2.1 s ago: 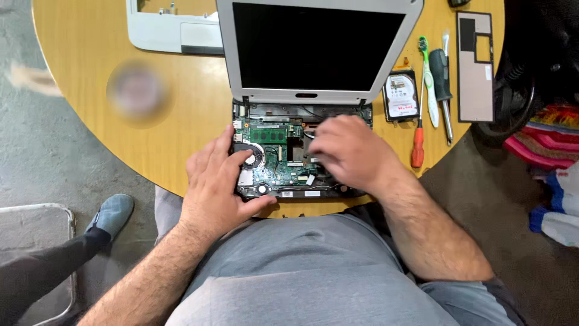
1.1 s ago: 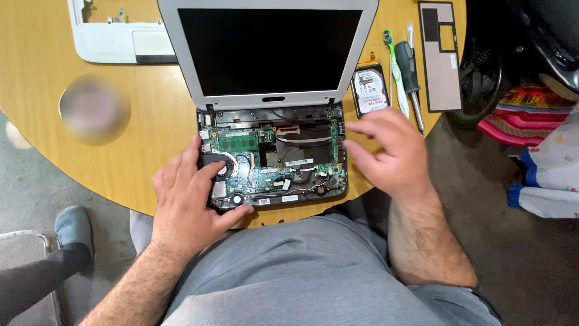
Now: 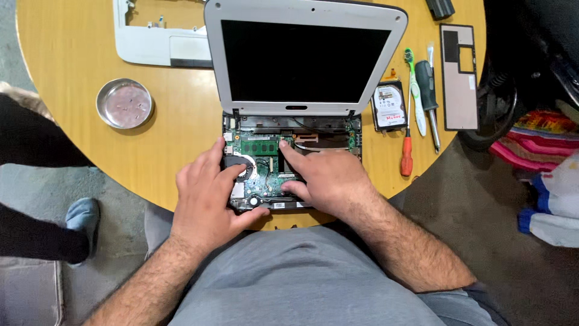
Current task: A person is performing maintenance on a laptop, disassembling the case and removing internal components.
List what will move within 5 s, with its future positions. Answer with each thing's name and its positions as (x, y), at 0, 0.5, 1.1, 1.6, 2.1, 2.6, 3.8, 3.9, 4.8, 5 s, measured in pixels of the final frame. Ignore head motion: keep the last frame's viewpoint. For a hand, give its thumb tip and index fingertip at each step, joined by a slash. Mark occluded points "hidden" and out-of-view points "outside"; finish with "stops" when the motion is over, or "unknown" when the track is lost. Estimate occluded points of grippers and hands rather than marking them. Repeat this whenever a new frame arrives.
left hand: (266, 212)/(244, 169) (265, 213)/(243, 169) (265, 214)/(243, 168) (264, 213)/(242, 169) (265, 214)/(243, 168) (264, 214)/(242, 171) (265, 214)/(241, 169) (266, 214)/(240, 169) (278, 183)/(261, 155) (291, 157)/(284, 144)
right hand: (284, 189)/(285, 144) (280, 190)/(284, 142) (279, 192)/(284, 146) (278, 192)/(284, 145) (373, 159)/(371, 139) (341, 177)/(341, 168) (296, 146)/(302, 146) (296, 143)/(299, 142) (305, 150)/(311, 155) (302, 151)/(310, 154)

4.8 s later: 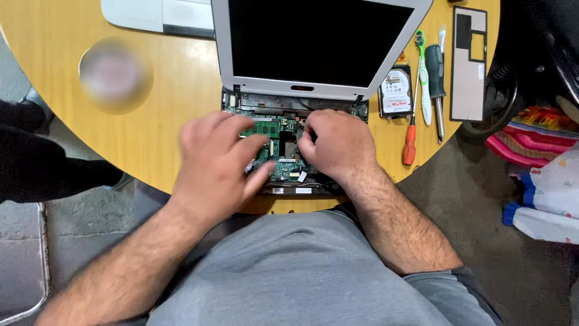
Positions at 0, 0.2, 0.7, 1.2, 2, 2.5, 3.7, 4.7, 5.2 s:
flat white ribbon cable: hidden hidden hidden hidden (310, 123) (297, 134) (289, 117) hidden hidden
left hand: (278, 167)/(261, 136) (291, 141)/(285, 126) (291, 135)/(285, 127) (291, 136)/(288, 131) (289, 131)/(285, 128) (252, 152)/(241, 144) (244, 153)/(234, 146) stops
right hand: (306, 134)/(312, 140) (303, 134)/(311, 138) (306, 135)/(313, 136) (303, 135)/(310, 133) (316, 133)/(324, 132) (296, 144)/(296, 135) (286, 121)/(288, 119) (287, 126)/(288, 124) (285, 125)/(287, 124)

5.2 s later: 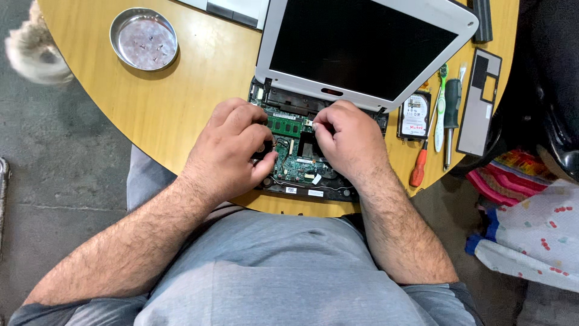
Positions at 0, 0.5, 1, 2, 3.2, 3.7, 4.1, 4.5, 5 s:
orange-handled screwdriver: (421, 162) (421, 162) (421, 162) (421, 162) (421, 162) (416, 161) (445, 155) (525, 207) (501, 236)
left hand: (274, 147)/(267, 139) (276, 147)/(269, 138) (275, 148)/(269, 138) (274, 148)/(269, 137) (273, 147)/(264, 136) (268, 143)/(260, 138) (268, 144)/(261, 138) (263, 147)/(254, 139) (269, 155)/(263, 145)
right hand: (317, 126)/(318, 126) (315, 124)/(318, 126) (314, 123)/(317, 124) (313, 123)/(315, 121) (407, 190)/(406, 185) (408, 170)/(418, 153) (445, 167)/(443, 159) (522, 211)/(550, 214) (529, 253)/(546, 237)

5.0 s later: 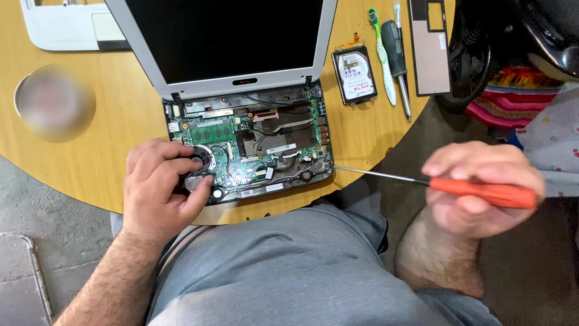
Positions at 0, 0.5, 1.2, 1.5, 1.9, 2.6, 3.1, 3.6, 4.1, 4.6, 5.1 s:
orange-handled screwdriver: (457, 187) (393, 173) (346, 168) (327, 165) (331, 155) (320, 166) (327, 157) (324, 160) (324, 162) (325, 158) (328, 162)
right hand: (477, 205)/(498, 178) (388, 179)/(402, 160) (329, 168)/(322, 155) (322, 170)/(313, 161) (323, 157)/(316, 149) (317, 166)/(315, 160) (321, 155)/(318, 147) (320, 162)/(317, 155) (321, 160)/(314, 153) (308, 159)/(312, 150) (317, 163)/(315, 155)

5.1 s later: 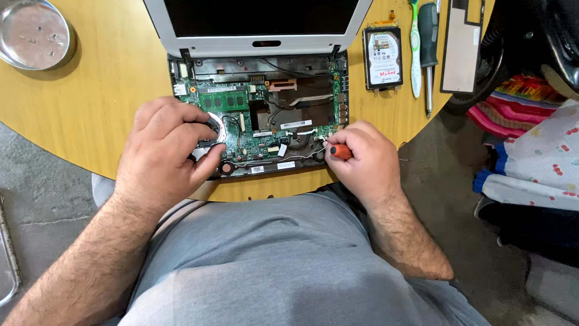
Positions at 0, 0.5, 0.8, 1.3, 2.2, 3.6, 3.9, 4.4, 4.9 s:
orange-handled screwdriver: (343, 151) (346, 151) (343, 150) (460, 170) (380, 154) (453, 169) (527, 201) (433, 175) (423, 165)
left hand: (223, 142)/(211, 137) (221, 140)/(211, 137) (222, 141)/(210, 138) (215, 137)/(206, 132) (210, 131)/(199, 122) (201, 147)/(197, 142) (205, 147)/(203, 146) stops
right hand: (331, 151)/(330, 142) (326, 144)/(332, 136) (333, 144)/(330, 133) (446, 178)/(445, 147) (360, 152)/(362, 138) (442, 170)/(443, 141) (555, 245)/(539, 205) (442, 198)/(522, 185) (429, 186)/(498, 172)

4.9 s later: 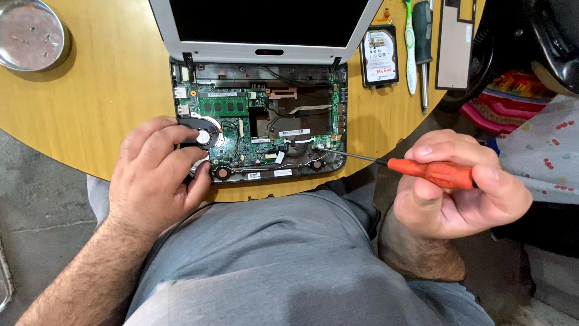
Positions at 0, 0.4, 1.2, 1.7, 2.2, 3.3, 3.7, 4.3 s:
orange-handled screwdriver: (416, 169) (417, 171) (412, 173) (411, 172) (385, 178) (402, 171) (389, 161) (392, 161)
left hand: (205, 158)/(201, 154) (204, 157)/(200, 153) (205, 158)/(200, 154) (205, 158)/(200, 154) (204, 159)/(199, 153) (354, 169)/(373, 162) (372, 172)/(356, 154) (365, 175)/(349, 153)
right hand: (423, 189)/(487, 175) (425, 194)/(488, 180) (422, 197)/(486, 182) (422, 196)/(482, 182) (398, 195)/(436, 191) (433, 182)/(422, 179) (401, 196)/(415, 176) (376, 196)/(408, 157)

